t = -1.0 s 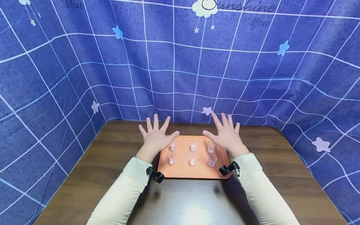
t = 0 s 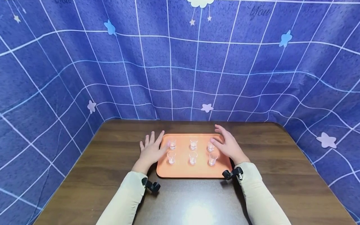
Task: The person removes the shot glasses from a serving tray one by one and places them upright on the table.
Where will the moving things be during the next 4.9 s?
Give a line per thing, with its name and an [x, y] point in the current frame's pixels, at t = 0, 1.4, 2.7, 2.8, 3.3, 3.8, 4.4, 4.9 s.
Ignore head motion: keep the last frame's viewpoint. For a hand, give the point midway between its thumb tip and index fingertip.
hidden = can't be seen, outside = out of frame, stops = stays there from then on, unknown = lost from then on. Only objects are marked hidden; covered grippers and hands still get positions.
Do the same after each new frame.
clear shot glass: [211, 146] [211, 145] [213, 143] [214, 143] [223, 142] [231, 140] [239, 142] [247, 141]
right hand: [209, 132] [206, 142] [209, 142] [209, 141] [218, 139] [227, 139] [235, 141] [243, 140]

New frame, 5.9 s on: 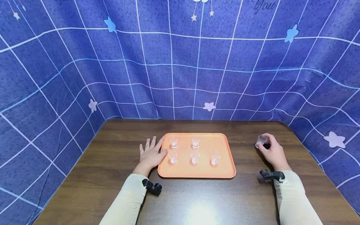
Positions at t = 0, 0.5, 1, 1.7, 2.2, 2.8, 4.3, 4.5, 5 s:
clear shot glass: [215, 159] [215, 159] [215, 159] [215, 159] [215, 159] [215, 159] [216, 159] [217, 158] [223, 151]
right hand: [257, 140] [257, 138] [250, 136] [231, 141] [222, 146] [215, 153] [211, 158] [212, 156] [218, 149]

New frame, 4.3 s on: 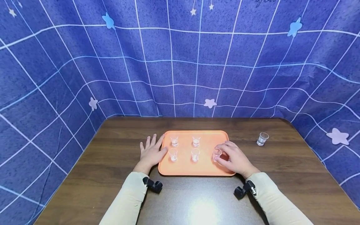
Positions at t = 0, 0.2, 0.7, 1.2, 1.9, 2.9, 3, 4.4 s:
clear shot glass: [217, 156] [217, 155] [223, 148] [231, 142] [238, 140] [240, 139] stops
right hand: [211, 155] [212, 153] [218, 146] [226, 140] [235, 138] [236, 136] [236, 136] [194, 135]

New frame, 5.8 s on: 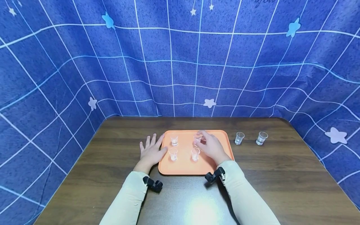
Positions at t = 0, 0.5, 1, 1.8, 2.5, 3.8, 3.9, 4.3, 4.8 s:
clear shot glass: [197, 140] [203, 141] [212, 143] [221, 145] [229, 147] [261, 150] [263, 151] [268, 150] [269, 150]
right hand: [192, 138] [197, 140] [205, 142] [215, 144] [224, 145] [257, 149] [258, 149] [263, 149] [264, 149]

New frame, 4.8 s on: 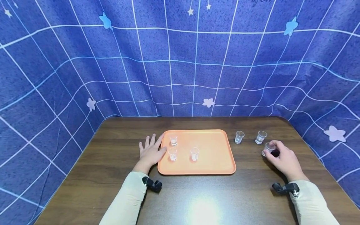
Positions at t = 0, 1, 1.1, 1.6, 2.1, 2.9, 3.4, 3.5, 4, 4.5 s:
right hand: [263, 149] [262, 146] [263, 145] [253, 138] [232, 139] [207, 145] [197, 148] [195, 149] [191, 152] [189, 153]

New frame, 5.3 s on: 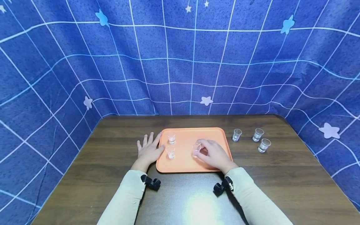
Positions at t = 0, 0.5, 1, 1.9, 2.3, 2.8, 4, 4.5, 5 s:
clear shot glass: [196, 149] [206, 147] [217, 144] [235, 142] [239, 144] [242, 144] [242, 144] [242, 144] hidden
right hand: [191, 150] [201, 146] [211, 142] [231, 141] [235, 142] [238, 142] [239, 143] [237, 142] [230, 134]

